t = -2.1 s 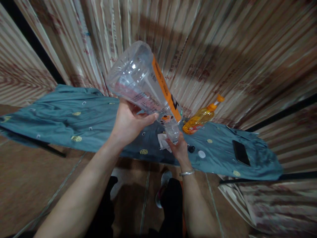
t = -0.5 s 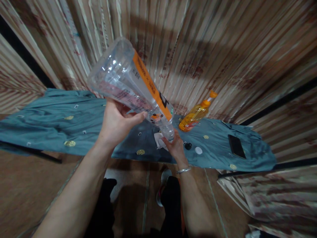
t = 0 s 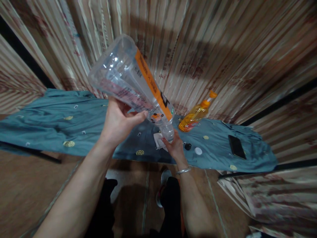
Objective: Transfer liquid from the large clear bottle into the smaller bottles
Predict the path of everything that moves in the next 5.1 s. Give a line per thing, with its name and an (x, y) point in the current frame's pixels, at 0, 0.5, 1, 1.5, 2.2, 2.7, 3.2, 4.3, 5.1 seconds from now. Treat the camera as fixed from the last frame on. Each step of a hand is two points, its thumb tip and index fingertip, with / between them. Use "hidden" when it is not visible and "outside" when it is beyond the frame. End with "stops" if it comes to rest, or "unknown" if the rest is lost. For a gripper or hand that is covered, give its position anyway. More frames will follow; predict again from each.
large clear bottle with orange label: (135, 83) (136, 81) (140, 79) (144, 78) (145, 78) (148, 76) (149, 76) (137, 102) (141, 118)
left hand: (151, 112)/(132, 96) (152, 111)/(134, 96) (155, 111)/(135, 92) (158, 110)/(138, 93) (158, 111)/(140, 93) (159, 111)/(142, 93) (160, 111)/(143, 92) (143, 110)/(137, 108) (131, 120)/(137, 121)

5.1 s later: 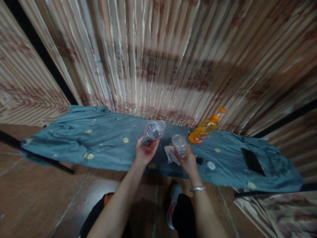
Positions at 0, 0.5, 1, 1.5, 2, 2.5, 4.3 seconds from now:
large clear bottle with orange label: (154, 132) (144, 125) (146, 127) stops
small clear bottle with pink label: (180, 145) (180, 145) (181, 145) (184, 142) (182, 141) (168, 142) (174, 144)
white tissue: (171, 155) (171, 155) (171, 155) (171, 155) (171, 155) (171, 155) (184, 152)
left hand: (145, 134)/(150, 134) (141, 136)/(142, 135) (146, 134)/(142, 130) (142, 137)/(138, 133) (171, 164)/(163, 143) unknown
right hand: (175, 151)/(181, 143) (175, 150)/(181, 143) (175, 151)/(182, 143) (178, 148)/(183, 144) (175, 147)/(180, 144) (162, 150)/(169, 140) (184, 147)/(181, 139)

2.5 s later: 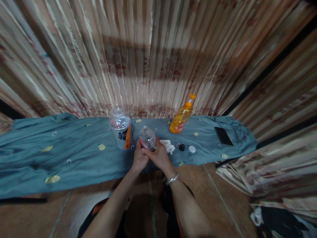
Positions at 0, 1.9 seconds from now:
small clear bottle with pink label: (148, 139) (155, 139)
right hand: (143, 149)/(149, 137) (166, 140)/(162, 133)

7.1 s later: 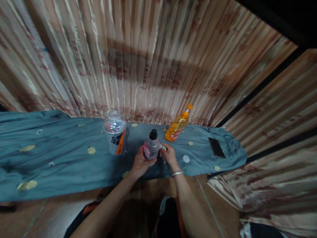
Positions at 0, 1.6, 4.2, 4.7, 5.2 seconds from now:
small clear bottle with pink label: (151, 147) (157, 146) (141, 141) (162, 142) (178, 141)
black bottle cap: (154, 134) (161, 134) (131, 123) (163, 130) (184, 128)
white tissue: (162, 151) (163, 153) (152, 152) (149, 156) (149, 156)
left hand: (153, 151)/(150, 147) (154, 164)/(150, 147) (146, 144)/(138, 138) (159, 143)/(157, 139) (179, 157)/(172, 145)
right hand: (159, 147)/(157, 146) (164, 147)/(156, 148) (154, 152)/(155, 154) (153, 156)/(160, 140) (169, 148)/(178, 144)

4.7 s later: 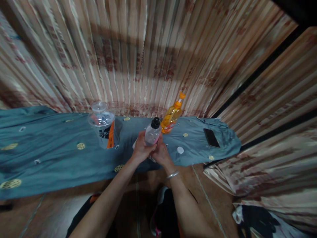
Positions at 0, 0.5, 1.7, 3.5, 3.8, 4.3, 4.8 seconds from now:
large clear bottle with orange label: (104, 126) (104, 126) (104, 126) (104, 128) (106, 130) (104, 135) (101, 133)
small clear bottle with pink label: (152, 134) (171, 132) (173, 132) (155, 144) stops
black bottle cap: (156, 122) (177, 120) (181, 119) hidden hidden hidden hidden
white bottle cap: (180, 149) (180, 149) hidden (73, 109) (71, 116) (65, 132) (57, 128)
left hand: (152, 135)/(149, 132) (172, 149)/(166, 137) (167, 151)/(165, 142) (115, 140)/(93, 127) (116, 140)/(99, 124) (112, 143)/(97, 127) (108, 144)/(94, 127)
right hand: (146, 149)/(153, 133) (163, 141)/(172, 136) (168, 140)/(180, 132) (100, 115)/(94, 108) (97, 127)/(88, 124) (100, 131)/(94, 126) (99, 128)/(88, 121)

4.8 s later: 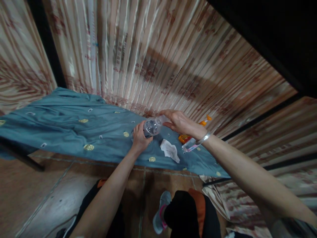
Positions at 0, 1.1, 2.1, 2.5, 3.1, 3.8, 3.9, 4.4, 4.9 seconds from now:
right hand: (164, 124)/(158, 117) (159, 124)/(160, 119) (157, 123)/(163, 120) (157, 122)/(160, 120) (160, 125)/(156, 117) (158, 124)/(158, 119) (156, 123)/(159, 120) (156, 125)/(157, 117) (154, 124)/(156, 118)

